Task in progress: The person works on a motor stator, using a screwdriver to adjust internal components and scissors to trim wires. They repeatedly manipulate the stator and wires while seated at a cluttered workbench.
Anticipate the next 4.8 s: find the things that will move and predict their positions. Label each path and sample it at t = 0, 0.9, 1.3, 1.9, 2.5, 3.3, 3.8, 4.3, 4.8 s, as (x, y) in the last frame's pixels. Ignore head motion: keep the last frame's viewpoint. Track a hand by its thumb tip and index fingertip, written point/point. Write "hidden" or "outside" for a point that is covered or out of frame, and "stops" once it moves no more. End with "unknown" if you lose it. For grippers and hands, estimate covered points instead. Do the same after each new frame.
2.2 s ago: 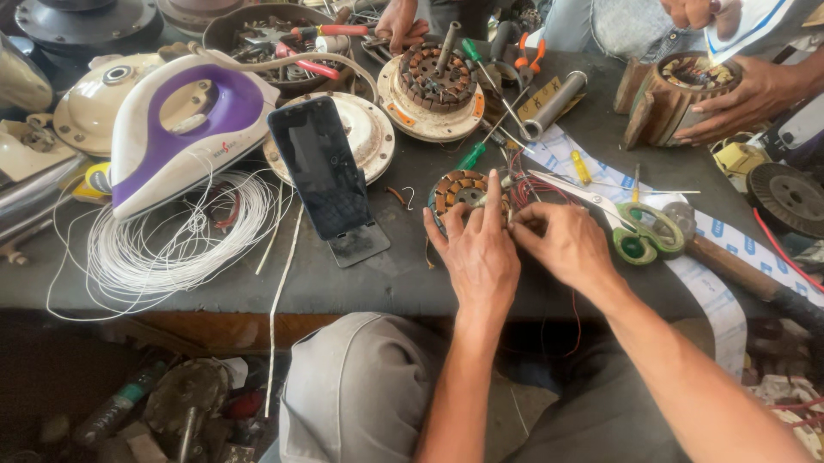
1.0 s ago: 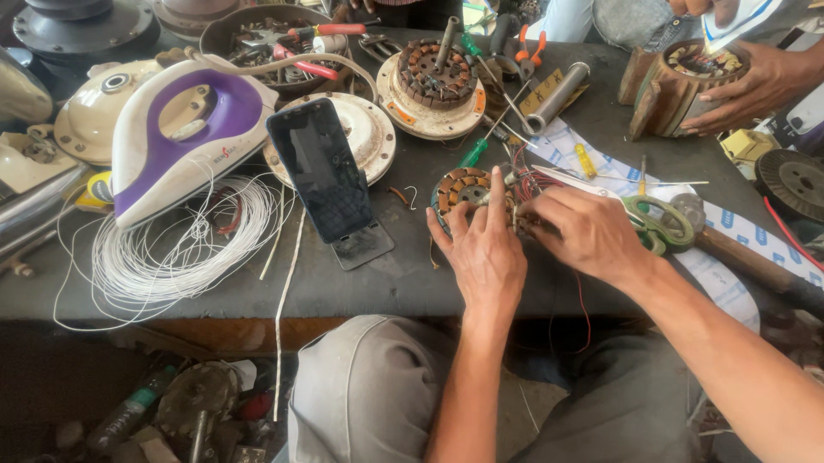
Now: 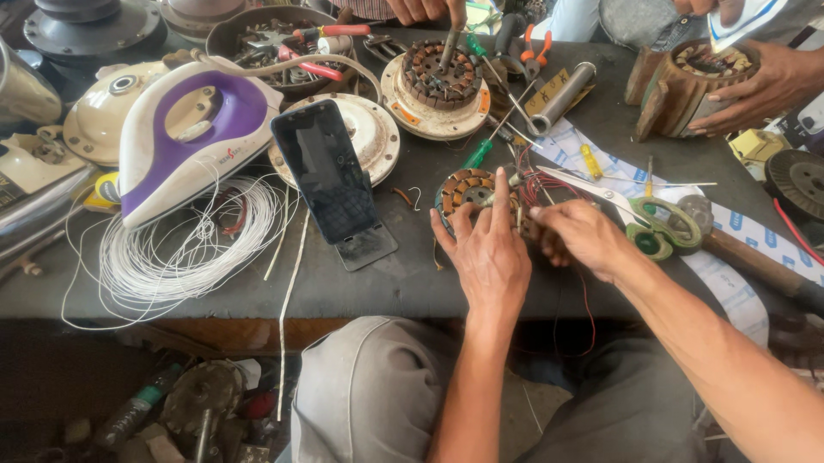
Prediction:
right hand: (531, 211)/(533, 236) (530, 227)/(535, 218) (538, 223)/(544, 215) (530, 234)/(538, 223) (529, 225)/(535, 221) (528, 231)/(540, 223) (538, 216)/(544, 241) (530, 232)/(537, 223) (535, 218)/(539, 241)

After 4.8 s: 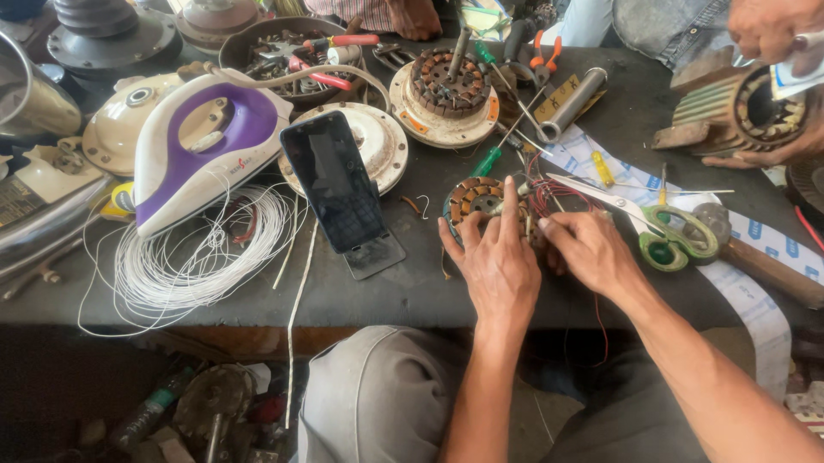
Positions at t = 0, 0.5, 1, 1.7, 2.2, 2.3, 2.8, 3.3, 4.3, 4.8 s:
right hand: (542, 223)/(547, 247) (539, 236)/(544, 227) (534, 231)/(530, 244) (536, 239)/(544, 230) (549, 223)/(548, 226) (548, 232)/(547, 218) (541, 237)/(540, 227) (537, 233)/(544, 226) (544, 231)/(547, 220) (544, 234)/(545, 222)

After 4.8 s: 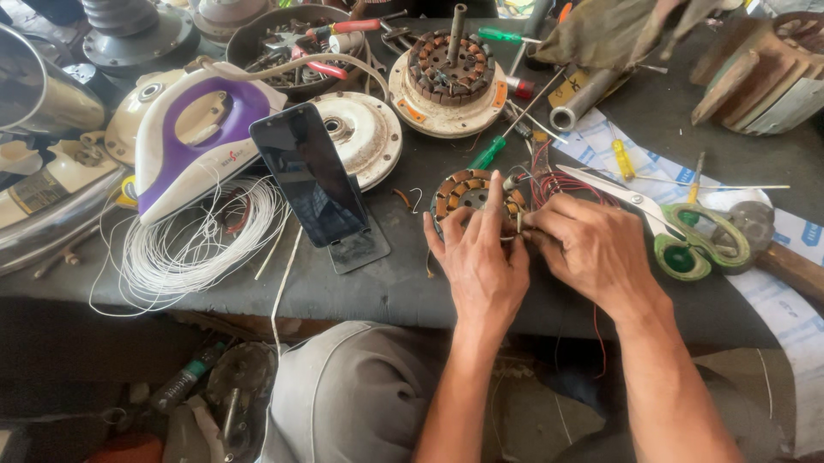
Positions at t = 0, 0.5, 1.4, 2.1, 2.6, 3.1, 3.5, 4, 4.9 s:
small copper-wound motor stator with shaft and lead wires: (476, 203) (478, 205) (480, 212) (482, 219) stops
left hand: (515, 240)/(492, 173) (478, 244)/(455, 176) (496, 228)/(480, 170) (481, 213)/(494, 169) stops
right hand: (531, 235)/(532, 222) (508, 249)/(491, 225) (511, 223)/(509, 202) (515, 226)/(513, 203) (522, 223)/(520, 205) (513, 219)/(520, 195) (519, 222)/(520, 202) (510, 222)/(513, 202) (521, 222)/(518, 197)

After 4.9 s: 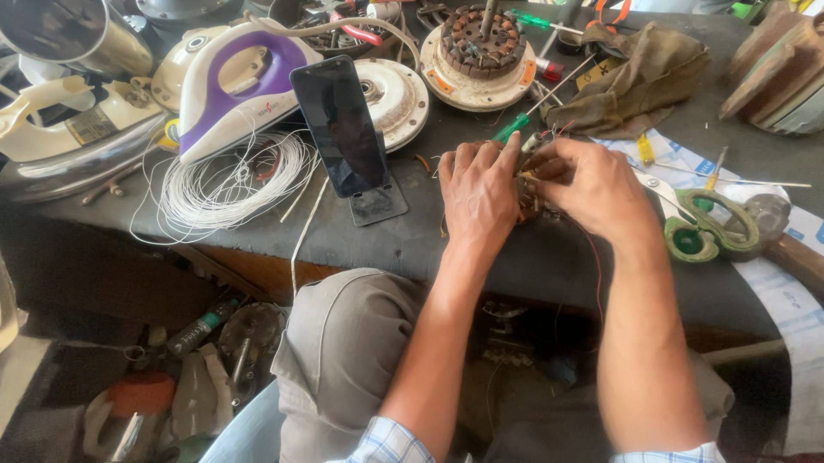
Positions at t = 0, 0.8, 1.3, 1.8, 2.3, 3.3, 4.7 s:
right hand: (536, 185)/(536, 162) (545, 201)/(538, 181) (543, 195)/(545, 162) (533, 182)/(533, 162) (536, 182)/(538, 168) (527, 177)/(531, 168) (537, 179)/(535, 165)

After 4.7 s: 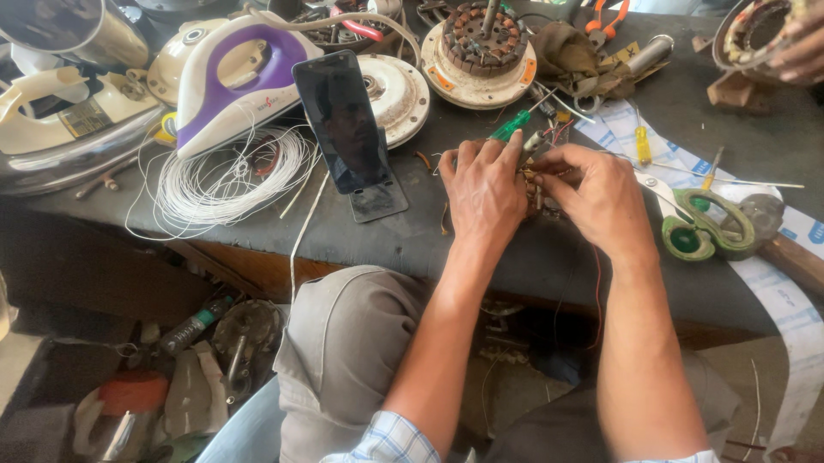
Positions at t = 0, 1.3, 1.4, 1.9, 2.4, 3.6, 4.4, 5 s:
left hand: (515, 172)/(518, 129) (522, 170)/(516, 132) (522, 168)/(518, 133) (521, 171)/(519, 132) (522, 174)/(516, 128) (531, 208)/(518, 145) stops

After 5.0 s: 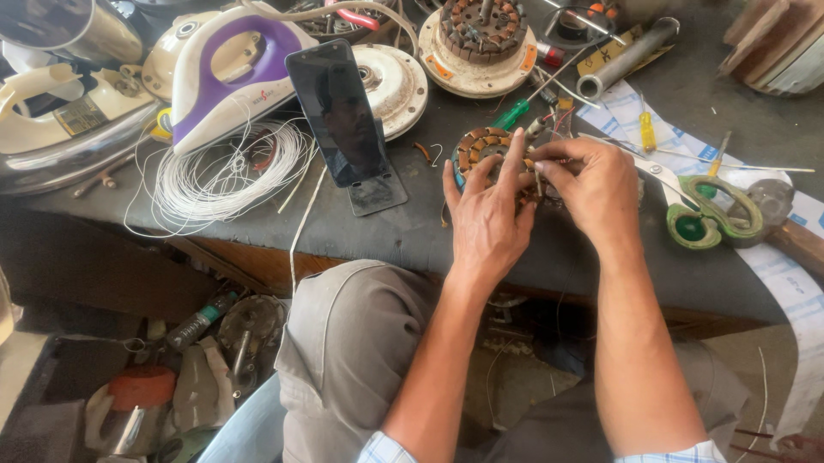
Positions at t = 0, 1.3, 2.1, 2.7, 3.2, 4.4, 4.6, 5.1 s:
left hand: (533, 203)/(517, 132) (533, 205)/(515, 128) (523, 189)/(489, 116) (522, 150)/(513, 146) (520, 150)/(514, 144) (520, 153)/(518, 129) stops

